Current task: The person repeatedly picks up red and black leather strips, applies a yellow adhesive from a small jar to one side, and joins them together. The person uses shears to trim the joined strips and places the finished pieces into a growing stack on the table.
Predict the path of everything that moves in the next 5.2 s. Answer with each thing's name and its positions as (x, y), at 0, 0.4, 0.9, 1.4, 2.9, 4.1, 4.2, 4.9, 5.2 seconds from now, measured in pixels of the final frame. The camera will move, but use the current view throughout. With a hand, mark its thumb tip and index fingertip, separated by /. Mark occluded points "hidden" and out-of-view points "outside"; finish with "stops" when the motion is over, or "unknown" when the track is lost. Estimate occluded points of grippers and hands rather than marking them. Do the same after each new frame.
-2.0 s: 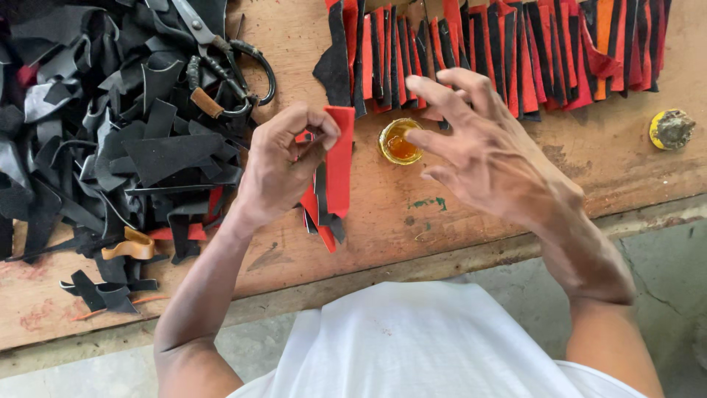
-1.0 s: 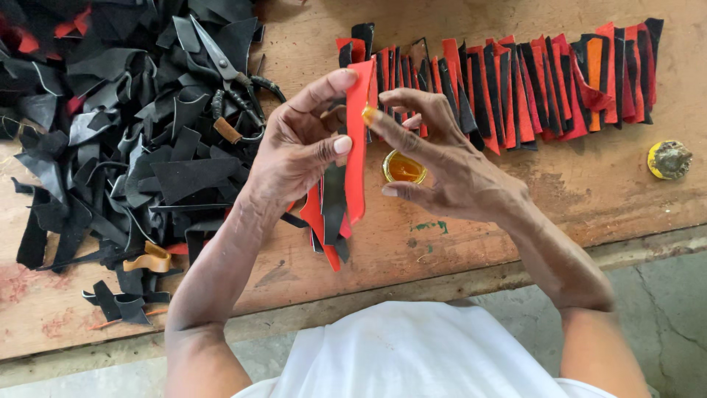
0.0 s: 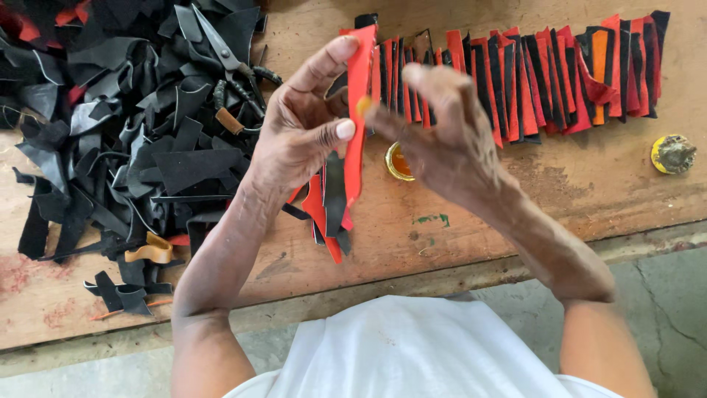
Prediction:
wide red leather strip: (357, 111) hidden (349, 81) (346, 84) (344, 76) stops
wide tapered black leather strip: (335, 190) (335, 190) (335, 190) (335, 190) (348, 183) (385, 108) (380, 97) (352, 53) (372, 84)
left hand: (351, 134)/(347, 53) (347, 121)/(306, 60) (329, 135)/(342, 117) (333, 125)/(347, 117) (348, 178)/(352, 154) (354, 129)/(360, 62) (354, 123)/(356, 49) (341, 84)/(329, 3) (354, 107)/(354, 35)
right hand: (401, 122)/(368, 114) (397, 76)/(360, 43) (350, 56)/(345, 37) (326, 59)/(310, 28) (440, 199)/(421, 161) (379, 179)/(392, 62) (377, 184)/(389, 77) (366, 198)/(353, 159) (395, 94)/(374, 63)

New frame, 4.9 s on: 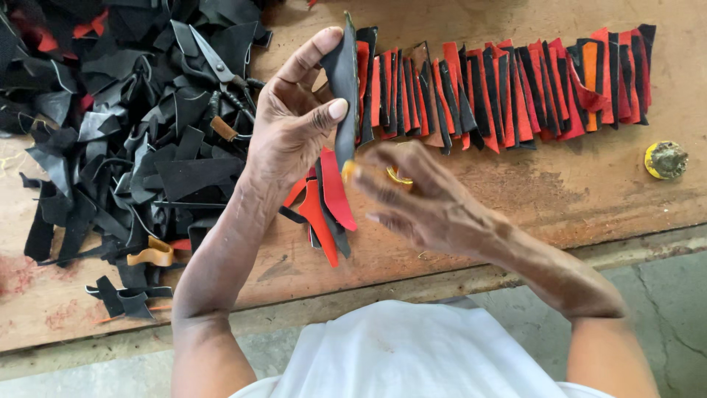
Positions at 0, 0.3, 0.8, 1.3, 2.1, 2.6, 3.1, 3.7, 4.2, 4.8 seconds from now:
wide tapered black leather strip: (345, 86) (360, 115) (375, 142) (334, 92) (339, 96) (333, 91) stops
curved pinkish-red leather strip: (335, 190) (335, 190) (335, 190) (335, 190) (335, 190) (335, 190) (350, 181) (348, 159) (351, 159) (325, 96)
left hand: (342, 108)/(332, 35) (354, 130)/(355, 63) (365, 165)/(369, 90) (342, 101)/(293, 28) (327, 135)/(339, 126) (337, 176)/(326, 148) (338, 172)/(349, 145) (344, 157)/(343, 122) (342, 155)/(348, 112) (331, 127)/(309, 50)
right hand: (367, 215)/(353, 178) (396, 116)/(374, 88) (435, 94)/(422, 32) (419, 136)/(401, 97) (349, 72)/(352, 54) (381, 98)/(375, 68) (430, 199)/(417, 169) (428, 161)/(445, 113) (377, 201)/(367, 100) (373, 198)/(352, 170)

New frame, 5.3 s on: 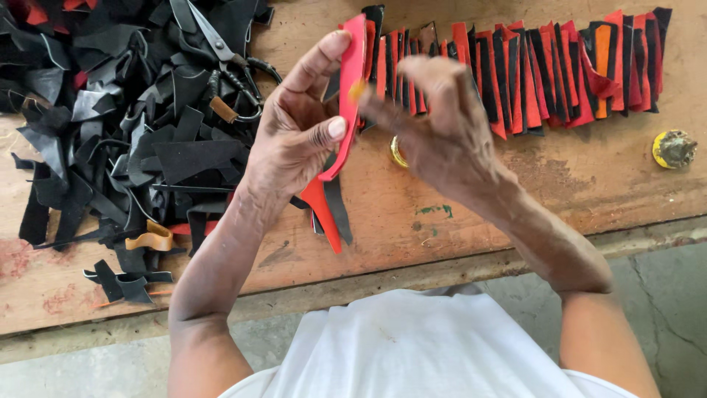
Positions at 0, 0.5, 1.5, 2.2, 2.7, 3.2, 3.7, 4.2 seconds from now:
curved pinkish-red leather strip: (351, 97) (361, 122) (327, 50) (337, 63) (340, 48) stops
long narrow black leather strip: (336, 205) (336, 205) (336, 205) (336, 205) (336, 205) (336, 205) (338, 167) (359, 142)
left hand: (344, 128)/(336, 47) (348, 151)/(355, 74) (340, 92)/(302, 41) (328, 111)/(345, 98) (328, 144)/(323, 121) (333, 173)/(324, 139) (329, 169)/(328, 131) (335, 131)/(329, 105)
right hand: (395, 111)/(354, 96) (410, 93)/(380, 65) (392, 70)/(361, 38) (340, 48)/(344, 30) (399, 76)/(390, 37) (429, 176)/(420, 144) (444, 177)/(428, 146) (440, 168)/(453, 103)

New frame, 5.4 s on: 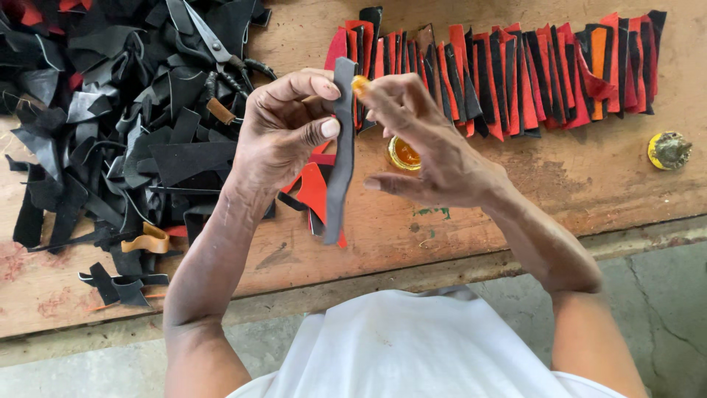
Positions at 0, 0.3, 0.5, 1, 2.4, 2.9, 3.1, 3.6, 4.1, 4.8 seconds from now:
long narrow black leather strip: (344, 151) (332, 115) (331, 97) (325, 80) (350, 87) (340, 63) (337, 72) (340, 80) (336, 72) (336, 72)
pointed orange-red leather strip: (314, 196) (314, 196) (314, 196) (314, 196) (314, 196) (314, 196) (314, 196) (314, 196) (314, 196) (334, 199)
left hand: (333, 128)/(329, 96) (330, 127)/(316, 58) (328, 126)/(303, 30) (330, 132)/(289, 4) (351, 130)/outside (312, 93)/(294, 73) (326, 120)/(331, 110) (332, 127)/(339, 119) (329, 161)/(320, 148) (319, 195)/(322, 177)
right hand: (365, 186)/(364, 95) (359, 203)/(352, 120) (360, 196)/(352, 132) (354, 207)/(341, 146) (386, 78)/(331, 118) (368, 31)/(377, 31) (346, 27)/(353, 32) (342, 40)/(363, 49) (403, 75)/(397, 45) (426, 184)/(419, 154)

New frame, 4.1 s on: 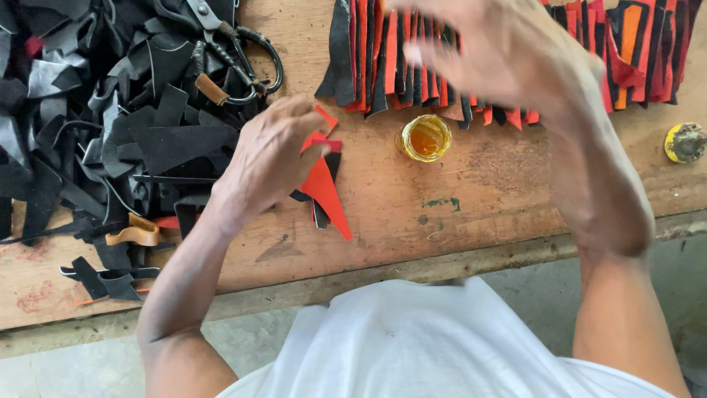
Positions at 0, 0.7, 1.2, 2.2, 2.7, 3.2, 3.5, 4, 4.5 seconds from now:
pointed orange-red leather strip: (324, 192) (341, 206) (343, 158) (356, 104) (353, 75) (370, 104) (368, 113) (388, 150) (340, 64)
left hand: (326, 148)/(315, 133) (315, 186)/(319, 166) (319, 113)/(306, 71) (332, 92)/(328, 10) (327, 69)/outside (336, 80)/outside (333, 90)/(341, 12) (346, 114)/(356, 51) (310, 42)/outside
right hand: (417, 54)/(412, 17) (432, 176)/(426, 142) (473, 157)/(511, 87) (361, 187)/(351, 101) (367, 177)/(369, 141) (378, 128)/(353, 136) (389, 97)/(353, 98) (416, 57)/outside (379, 171)/(387, 127)

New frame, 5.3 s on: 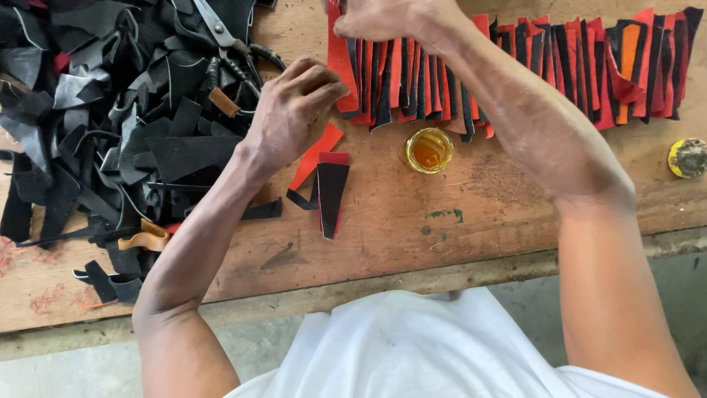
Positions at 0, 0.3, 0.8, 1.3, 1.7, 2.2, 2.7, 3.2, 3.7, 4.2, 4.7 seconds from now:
pointed orange-red leather strip: (341, 61) (337, 60) (331, 53) (355, 56) stops
short black leather wedge strip: (330, 197) (330, 197) (330, 197) (330, 192) (336, 189) (347, 130) (374, 133) (358, 76) (357, 61) (371, 91) (380, 135)
left hand: (334, 100)/(342, 91) (328, 102)/(339, 95) (315, 100)/(337, 88) (331, 198)/(329, 166) (331, 183)/(332, 160) (333, 129)/(329, 97) (357, 130)/(362, 82) (351, 119)/(335, 25) (353, 106)/(331, 5) (358, 131)/(348, 40) (360, 134)/(343, 137)
right hand: (346, 24)/(356, 28) (350, 28)/(346, 19) (376, 13)/(390, 29) (437, 183)/(423, 141) (444, 177)/(429, 139) (471, 160)/(499, 91) (382, 186)/(393, 62) (377, 188)/(368, 110) (367, 192)/(353, 168) (387, 123)/(369, 122) (414, 69)/(350, 64)

